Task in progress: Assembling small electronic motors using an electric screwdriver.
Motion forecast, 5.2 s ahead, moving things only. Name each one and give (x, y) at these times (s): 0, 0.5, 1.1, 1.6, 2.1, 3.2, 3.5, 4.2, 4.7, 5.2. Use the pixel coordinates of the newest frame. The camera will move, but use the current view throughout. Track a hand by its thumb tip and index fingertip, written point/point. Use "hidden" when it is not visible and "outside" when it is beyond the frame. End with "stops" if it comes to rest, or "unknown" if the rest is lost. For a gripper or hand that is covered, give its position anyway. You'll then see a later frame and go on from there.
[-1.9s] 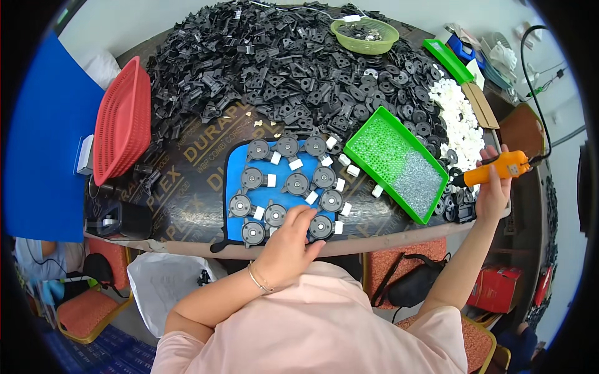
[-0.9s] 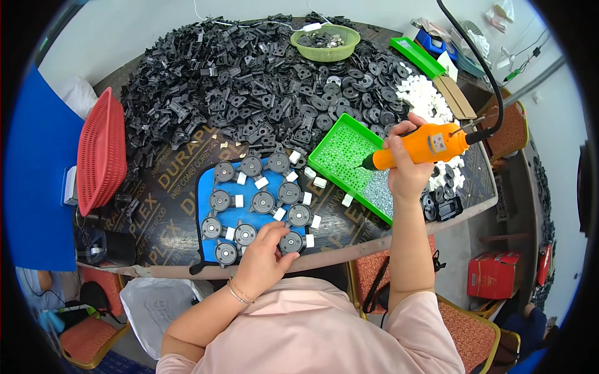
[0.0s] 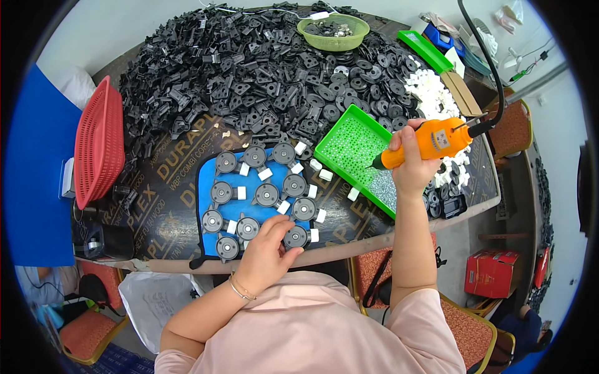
orange electric screwdriver: (427, 144) (391, 214) (369, 222) (440, 155) hidden (387, 190) (378, 190) (405, 133) (402, 131) (375, 157)
left hand: (300, 252)/(292, 226) (302, 250)/(296, 224) (302, 250)/(296, 225) (303, 252)/(294, 224) (301, 225)/(309, 195) (301, 221)/(308, 204) (302, 220)/(308, 202) (299, 220)/(309, 194) (289, 204)/(297, 176) (292, 202)/(296, 181)
right hand: (406, 129)/(413, 122) (363, 221)/(371, 190) (317, 240)/(327, 212) (427, 148)/(431, 130) unknown

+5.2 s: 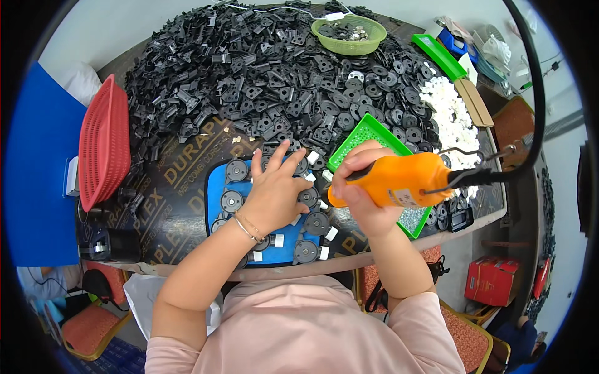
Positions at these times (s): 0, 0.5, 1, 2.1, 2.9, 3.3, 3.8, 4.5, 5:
orange electric screwdriver: (393, 181) (372, 180) (420, 143) (357, 127) (418, 114) (405, 129) (402, 129) (308, 127) (297, 135)
left hand: (303, 212)/(308, 191) (303, 207)/(307, 188) (303, 213)/(309, 185) (296, 177)/(298, 157) (295, 178)/(296, 158) (281, 183)/(282, 149) (264, 186)/(260, 154) (270, 179)/(267, 158) (271, 178)/(268, 156)
right hand: (337, 187)/(350, 164) (311, 193)/(326, 173) (388, 136)/(398, 123) (309, 135)/(320, 116) (374, 109)/(385, 93) (372, 123)/(381, 111) (372, 123)/(382, 114) (257, 145)/(263, 125) (248, 160)/(254, 139)

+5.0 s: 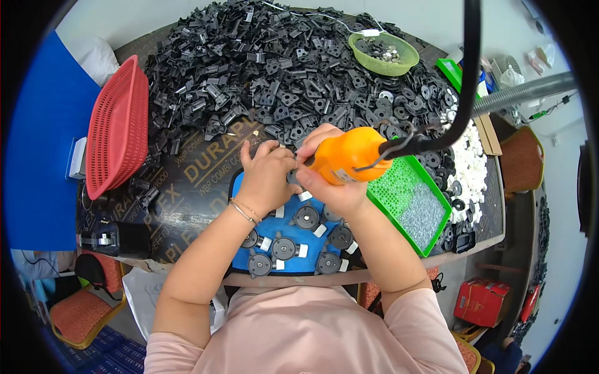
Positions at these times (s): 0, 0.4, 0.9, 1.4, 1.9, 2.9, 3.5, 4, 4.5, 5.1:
orange electric screwdriver: (348, 156) (439, 154) (429, 160) (425, 161) (384, 150) (347, 146) (351, 148) (354, 150) (331, 144) (313, 147)
left hand: (296, 187)/(297, 165) (294, 194)/(292, 168) (282, 198)/(276, 160) (268, 201)/(259, 165) (270, 193)/(262, 167) (281, 189)/(274, 179) (274, 186)/(273, 180) (276, 185)/(275, 180) (273, 193)/(274, 165) (273, 190)/(272, 167)
right hand: (295, 174)/(305, 153) (409, 146)/(418, 134) (398, 152)/(408, 143) (397, 152)/(405, 144) (331, 155)/(342, 134) (284, 156)/(296, 132) (287, 157)/(298, 131) (291, 159)/(304, 132) (279, 151)/(288, 133) (263, 164)/(271, 144)

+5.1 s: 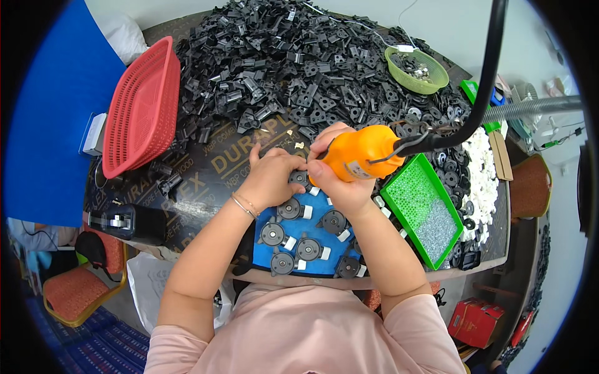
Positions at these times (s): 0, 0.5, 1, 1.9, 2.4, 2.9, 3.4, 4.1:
orange electric screwdriver: (360, 155) (475, 182) (460, 187) (368, 197) (348, 194) (467, 188) (456, 186) (350, 237)
left hand: (301, 190)/(303, 167) (304, 191)/(303, 169) (298, 192)/(296, 165) (290, 222)/(291, 197) (289, 221)/(290, 197) (290, 227)/(289, 194) (274, 237)/(271, 205) (276, 250)/(277, 221)
right hand: (310, 164)/(320, 146) (454, 167)/(462, 159) (441, 174)/(450, 169) (311, 202)/(324, 183) (293, 206)/(303, 188) (448, 174)/(457, 169) (437, 172)/(445, 168) (288, 246)/(296, 230)

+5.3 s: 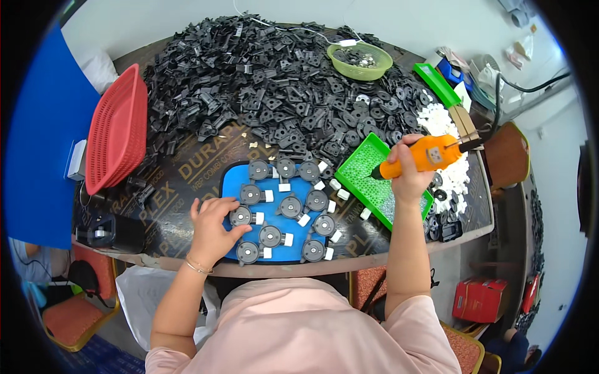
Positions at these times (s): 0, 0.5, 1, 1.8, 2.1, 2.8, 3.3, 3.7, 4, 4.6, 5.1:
orange electric screwdriver: (421, 157) (417, 155) (430, 163) (299, 247) (297, 239) (426, 158) (422, 158) (422, 159) (424, 161) (426, 176) (338, 212)
left hand: (248, 231)/(237, 208) (242, 245)/(229, 215) (253, 266)/(242, 233) (257, 265)/(251, 241) (258, 265)/(252, 242) (273, 251)/(270, 228) (275, 249)/(273, 226) stops
right hand: (400, 146)/(409, 139) (397, 144)/(404, 139) (418, 154)/(417, 141) (248, 265)/(250, 245) (251, 264)/(253, 246) (408, 147)/(414, 140) (401, 147)/(410, 141) (405, 149)/(410, 142) (406, 150)/(411, 143) (416, 175)/(411, 157) (289, 231)/(295, 209)

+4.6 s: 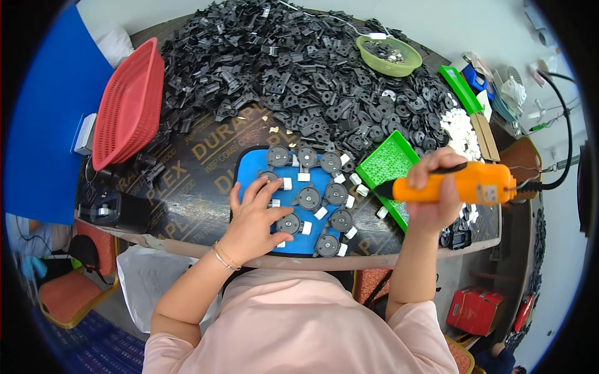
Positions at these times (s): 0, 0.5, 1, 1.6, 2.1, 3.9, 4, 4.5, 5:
orange electric screwdriver: (453, 184) (363, 212) (441, 191) (448, 164) (454, 162) (483, 223) (488, 225) (491, 217) (458, 207)
green perforated screw tray: (395, 176) (395, 176) (395, 176) (395, 176) (395, 176) (411, 189) (411, 190) (419, 195) (412, 203)
left hand: (288, 240)/(288, 216) (289, 239)/(289, 216) (289, 241)/(288, 217) (306, 215)/(311, 191) (306, 217)/(310, 191) (371, 165)/(366, 154) (369, 157)/(363, 149) (373, 179)/(361, 178) (357, 212)/(347, 201)
right hand: (444, 182)/(440, 163) (309, 227)/(318, 203) (427, 201)/(423, 172) (431, 152)/(437, 145) (438, 150)/(442, 144) (480, 214)/(485, 204) (484, 217)/(488, 206) (489, 209)/(493, 199) (433, 202)/(441, 189)

